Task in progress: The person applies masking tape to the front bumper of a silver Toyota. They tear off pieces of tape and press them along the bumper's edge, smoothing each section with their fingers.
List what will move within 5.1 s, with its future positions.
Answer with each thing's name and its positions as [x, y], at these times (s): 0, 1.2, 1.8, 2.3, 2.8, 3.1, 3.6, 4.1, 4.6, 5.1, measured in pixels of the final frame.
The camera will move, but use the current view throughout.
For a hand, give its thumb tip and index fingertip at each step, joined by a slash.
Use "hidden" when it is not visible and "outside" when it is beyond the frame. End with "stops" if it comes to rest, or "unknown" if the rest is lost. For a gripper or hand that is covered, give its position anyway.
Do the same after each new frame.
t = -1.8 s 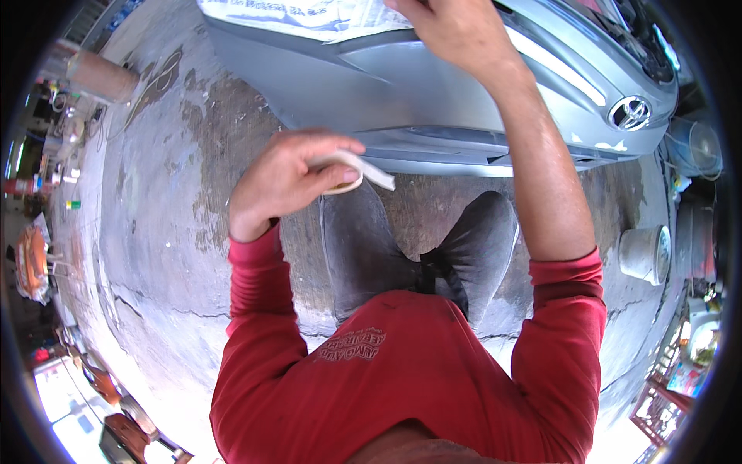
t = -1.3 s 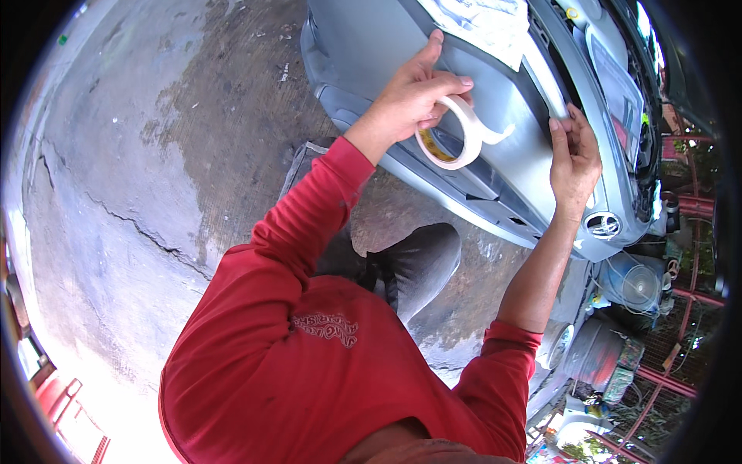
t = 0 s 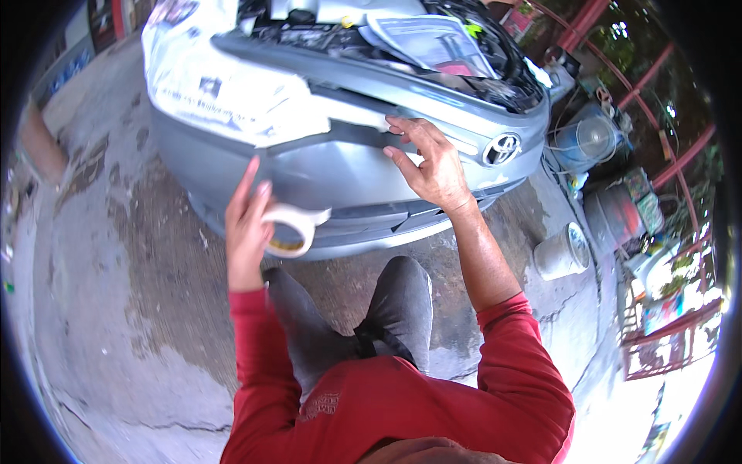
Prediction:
roll of white masking tape: [288, 231] [240, 354] [249, 334] [249, 341] [246, 351] [252, 341] [264, 221] [186, 203] hidden hidden
flat metal scraper blade: hidden hidden hidden hidden hidden hidden [361, 221] [248, 193] [228, 201] [209, 210]
left hand: [268, 189]/[259, 165] [226, 344]/[210, 334] [246, 321]/[232, 310] [250, 330]/[237, 317] [248, 340]/[233, 331] [248, 327]/[232, 312] [339, 270]/[306, 219] [210, 215]/[215, 197] [211, 167]/[210, 159] [166, 223]/[169, 206]
right hand: [394, 150]/[395, 119] [487, 88]/[501, 93] [498, 86]/[516, 82] [490, 85]/[512, 80] [488, 88]/[513, 85] [523, 72]/[527, 72] [412, 213]/[433, 193] [304, 157]/[297, 104] [296, 136]/[262, 88] [288, 131]/[253, 88]

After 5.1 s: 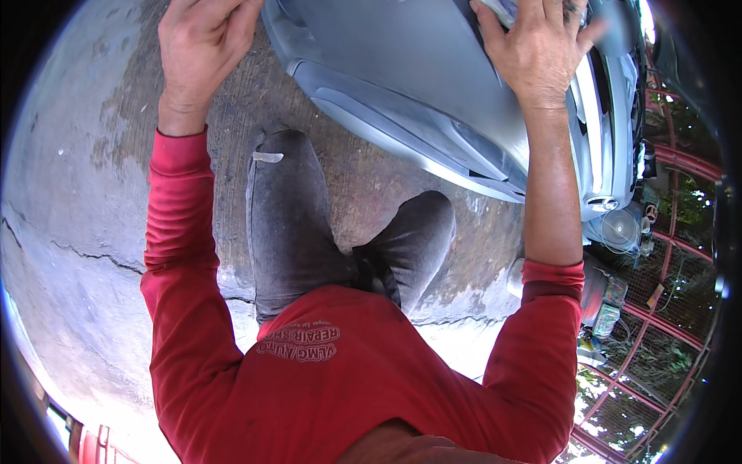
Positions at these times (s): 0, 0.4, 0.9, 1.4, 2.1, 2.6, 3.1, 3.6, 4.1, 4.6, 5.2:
roll of white masking tape: hidden hidden hidden hidden hidden [212, 5] [223, 32] [255, 28] [254, 34] outside hidden
flat metal scraper blade: [344, 7] [309, 2] [412, 13] [455, 25] outside [282, 21] [286, 49] [323, 55] [322, 60] [449, 34] [469, 22]
left hand: outside [229, 12]/outside outside outside outside [237, 33]/[242, 15] [247, 61]/[251, 44] [278, 64]/[287, 45] [280, 70]/[286, 52] [362, 22]/[399, 10] outside
right hand: [502, 13]/outside [511, 14]/outside [537, 34]/outside [584, 126]/[648, 110] [488, 20]/outside [499, 13]/outside [498, 8]/outside [502, 19]/outside [509, 17]/outside [504, 200]/[514, 158] [476, 232]/[481, 198]

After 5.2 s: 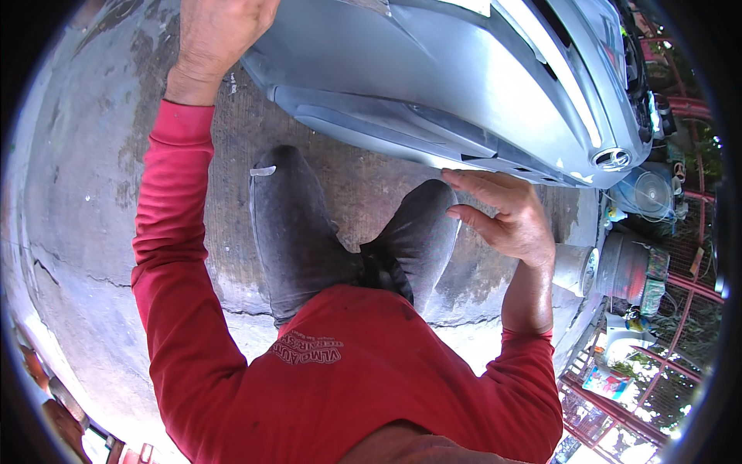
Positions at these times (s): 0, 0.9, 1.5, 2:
flat metal scraper blade: [365, 5] [240, 149] [286, 194] [282, 192]
left hand: outside [227, 169]/[224, 168] [265, 202]/[256, 215] [261, 201]/[253, 212]
right hand: [453, 215]/[450, 177] [439, 234]/[447, 214] [526, 88]/[493, 45] [563, 81]/[557, 66]

